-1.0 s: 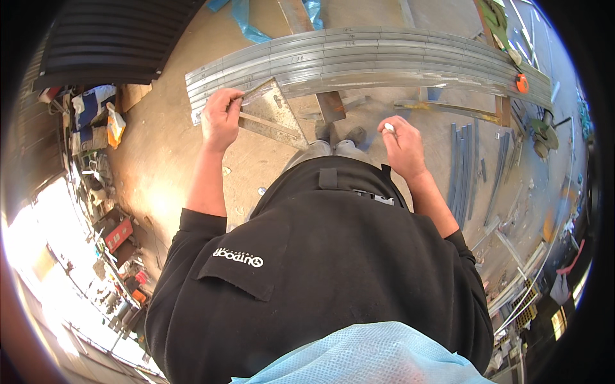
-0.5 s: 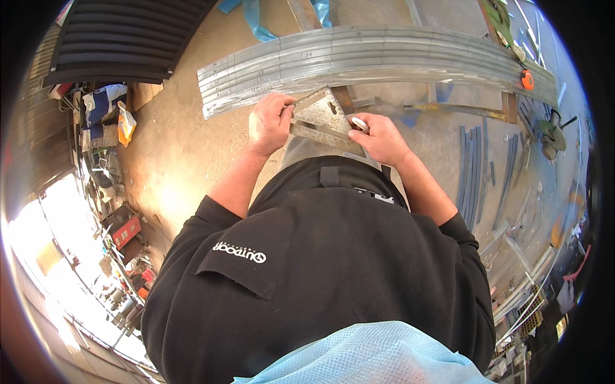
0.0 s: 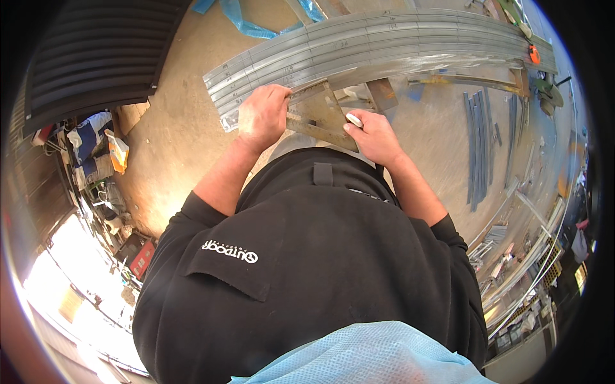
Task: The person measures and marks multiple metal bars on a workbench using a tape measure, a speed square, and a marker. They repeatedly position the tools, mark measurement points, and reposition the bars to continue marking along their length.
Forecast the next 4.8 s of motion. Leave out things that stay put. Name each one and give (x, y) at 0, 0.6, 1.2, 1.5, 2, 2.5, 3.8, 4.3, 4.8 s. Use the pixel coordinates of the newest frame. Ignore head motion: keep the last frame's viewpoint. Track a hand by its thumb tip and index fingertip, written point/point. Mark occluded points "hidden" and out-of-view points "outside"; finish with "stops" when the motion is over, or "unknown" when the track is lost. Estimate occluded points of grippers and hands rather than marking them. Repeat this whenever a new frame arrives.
metal speed square: (320, 115) (308, 110) (306, 111) (305, 112) (305, 112) (306, 112) (308, 112) (284, 118) (260, 134)
white marker pen: (354, 120) (338, 121) (346, 117) (372, 110) (356, 102) (340, 103) (352, 111) (321, 135) (293, 148)
left hand: (285, 100)/(288, 94) (277, 95)/(279, 91) (275, 94)/(279, 90) (274, 93)/(277, 89) (273, 95)/(277, 90) (274, 95)/(277, 90) (276, 94)/(279, 91) (249, 101)/(253, 97) (226, 123)/(229, 117)
right hand: (346, 126)/(346, 120) (331, 124)/(332, 120) (336, 118)/(341, 115) (369, 94)/(364, 101) (351, 102)/(349, 98) (338, 107)/(335, 95) (338, 114)/(344, 113) (313, 141)/(317, 138) (291, 153)/(298, 151)

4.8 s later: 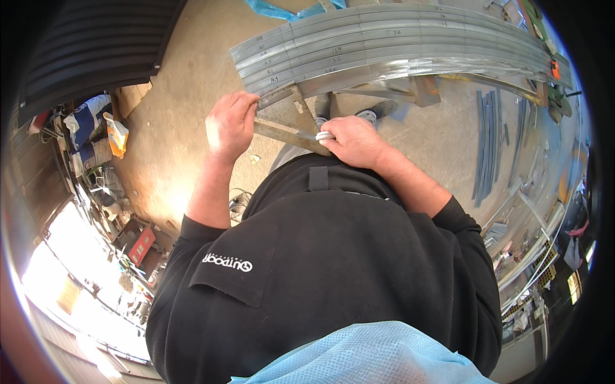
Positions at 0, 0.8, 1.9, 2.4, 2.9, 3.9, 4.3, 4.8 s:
white marker pen: (325, 136) (328, 134) (334, 127) (369, 97) (352, 92) (330, 100) (333, 108) (343, 94)
left hand: (252, 104)/(256, 98) (263, 94)/(266, 90) stops
right hand: (323, 142)/(330, 139) (326, 140)/(333, 137) (329, 130)/(335, 127) (362, 80)/(357, 92) (345, 91)/(344, 87) (327, 107)/(324, 91) (325, 110)/(327, 102) (339, 99)/(342, 93)

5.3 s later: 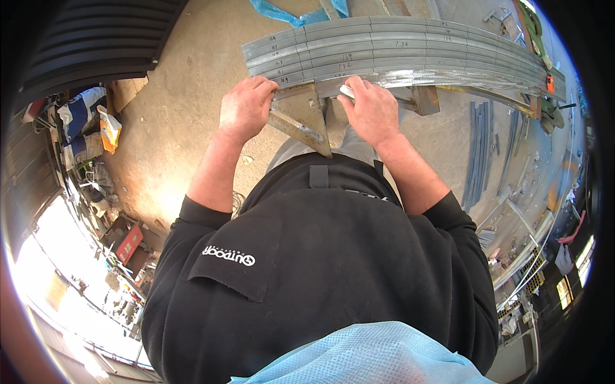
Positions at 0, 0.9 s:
metal speed square: (303, 116) (225, 128)
white marker pen: (347, 91) (357, 99)
left hand: (270, 94)/(275, 89) (206, 110)/(208, 103)

